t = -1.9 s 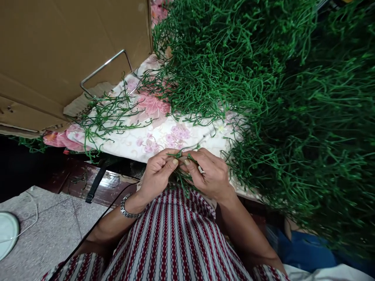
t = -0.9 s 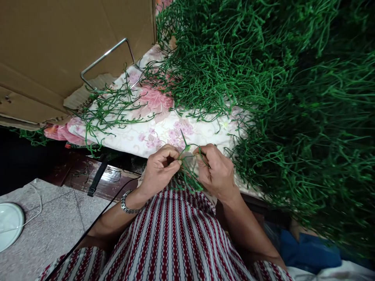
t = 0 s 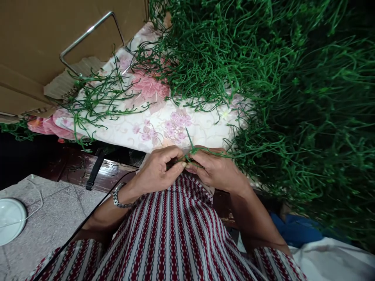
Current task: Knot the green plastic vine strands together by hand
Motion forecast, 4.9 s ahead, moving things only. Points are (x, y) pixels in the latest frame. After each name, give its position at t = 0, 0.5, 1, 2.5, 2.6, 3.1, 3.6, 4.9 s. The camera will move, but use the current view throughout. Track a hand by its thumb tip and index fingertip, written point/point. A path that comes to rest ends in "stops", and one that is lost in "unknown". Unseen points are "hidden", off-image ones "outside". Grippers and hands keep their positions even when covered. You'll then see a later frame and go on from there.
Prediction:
green plastic vine sprig: (187, 158) (187, 180) (180, 157) (187, 166) (188, 171) (188, 183) (188, 181) (178, 168)
left hand: (184, 162)/(182, 167) (182, 185)/(167, 192) (181, 158)/(181, 161) (185, 172)/(174, 180) (187, 180)/(168, 183) (184, 192)/(162, 186) (183, 188)/(167, 190) (178, 160)/(173, 168)
right hand: (189, 163)/(187, 161) (191, 184)/(195, 193) (197, 158)/(194, 163) (188, 171)/(193, 177) (187, 178)/(194, 183) (190, 187)/(190, 190) (187, 192)/(198, 196) (191, 185)/(190, 186)

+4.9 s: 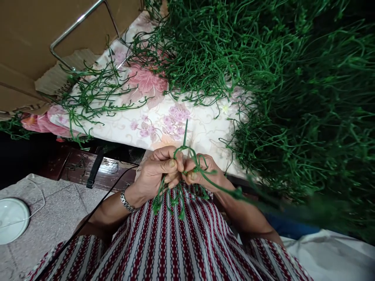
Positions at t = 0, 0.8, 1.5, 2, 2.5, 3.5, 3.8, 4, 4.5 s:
green plastic vine sprig: (178, 164) (176, 148) (178, 150) (190, 153) (191, 149) (188, 156) (183, 157) (176, 153) (178, 153)
left hand: (177, 156)/(173, 164) (174, 134)/(178, 134) (177, 140)/(180, 138) (195, 144)/(199, 136) (190, 149)/(187, 146) (184, 158)/(194, 145) (182, 161)/(191, 152) (179, 157)/(182, 150) (179, 154)/(182, 153)
right hand: (191, 180)/(190, 181) (283, 141)/(320, 116) (367, 179)/(373, 148) (194, 163)/(193, 161) (194, 158)/(191, 151) (186, 158)/(186, 154) (183, 159)/(185, 159) (179, 161)/(179, 156) (184, 159)/(182, 157)

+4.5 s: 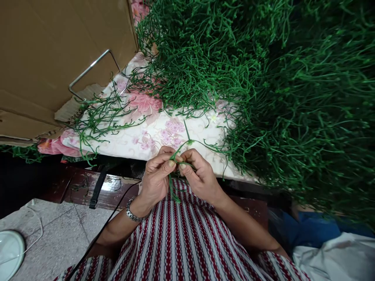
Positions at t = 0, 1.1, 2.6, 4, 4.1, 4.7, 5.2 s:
green plastic vine sprig: (175, 160) (173, 172) (176, 177) (172, 160) (176, 160) (194, 165) (192, 167)
left hand: (176, 160)/(178, 159) (173, 166)/(169, 176) (176, 161)/(173, 177) (174, 153)/(177, 158) (178, 153)/(182, 158) (190, 166)/(194, 157) (187, 171)/(193, 167)
right hand: (181, 164)/(179, 163) (185, 184)/(175, 190) (189, 180)/(190, 187) (207, 165)/(202, 167) (198, 167)/(195, 168) (189, 170)/(193, 172) (193, 171)/(196, 173)

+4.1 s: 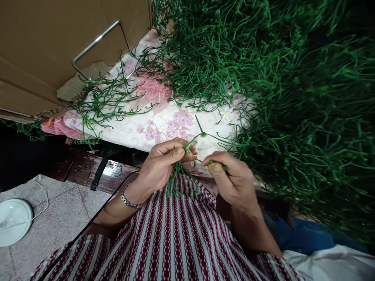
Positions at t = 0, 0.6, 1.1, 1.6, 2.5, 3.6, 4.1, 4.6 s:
green plastic vine sprig: (183, 156) (201, 164) (199, 165) (195, 165) (191, 184) (193, 166) (191, 166) (187, 166)
left hand: (186, 148)/(190, 154) (198, 164)/(203, 154) (193, 168)/(199, 165) (190, 168)/(194, 171) (190, 192)/(170, 189) (181, 171)/(191, 168) (185, 171)/(183, 173) (182, 170)/(173, 178)
right hand: (206, 166)/(202, 167) (195, 168)/(199, 170) (199, 169)/(201, 171) (193, 170)/(191, 168) (190, 194)/(193, 199) (188, 170)/(189, 173) (185, 173)/(187, 174) (185, 174)/(185, 174)

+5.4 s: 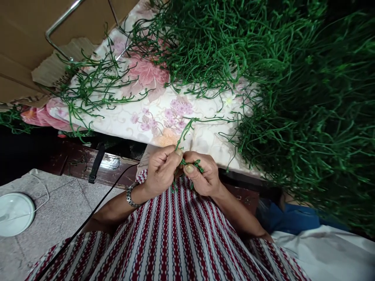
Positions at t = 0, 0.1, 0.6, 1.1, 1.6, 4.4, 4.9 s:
green plastic vine sprig: (180, 152) (181, 152) (188, 146) (180, 131) (182, 136) hidden hidden
left hand: (180, 150)/(168, 166) (180, 149)/(169, 166) (189, 148)/(174, 167) (186, 132)/(186, 148) (187, 137)/(193, 145) (189, 142)/(206, 133) (240, 150)/(255, 149)
right hand: (185, 166)/(187, 172) (186, 167)/(188, 173) (193, 168)/(195, 175) (212, 176)/(208, 180) (180, 157)/(185, 139) (332, 146)/(364, 121) (264, 171)/(318, 125)

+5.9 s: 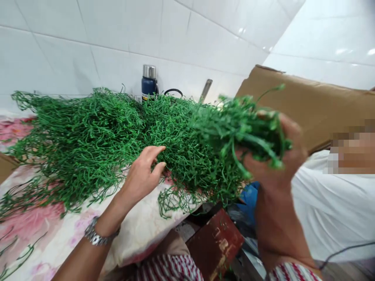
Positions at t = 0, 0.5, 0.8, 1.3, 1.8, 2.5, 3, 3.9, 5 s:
thick bundle of green vine strands: (243, 129) (180, 91) (176, 105) (163, 117) hidden hidden hidden hidden hidden
tangled clump of green vine strands: hidden hidden (89, 169) (89, 169) (83, 190) (99, 188) (99, 188) (103, 179) (97, 200)
loose bunch of bare green stems: (13, 258) (13, 258) (13, 258) (13, 258) (13, 258) (13, 258) outside outside outside
left hand: (163, 161)/(166, 147) (185, 166)/(189, 155) (177, 175)/(183, 161) (112, 182)/(116, 167) (103, 225)/(113, 217) (38, 250)/(43, 238) unknown
right hand: (240, 134)/(269, 99) (178, 104)/(174, 85) (173, 114)/(169, 95) (148, 122)/(143, 117) (88, 179)/(79, 174) (127, 188)/(117, 185) (171, 193)/(169, 191) (101, 171)/(98, 165) (110, 208)/(97, 197)

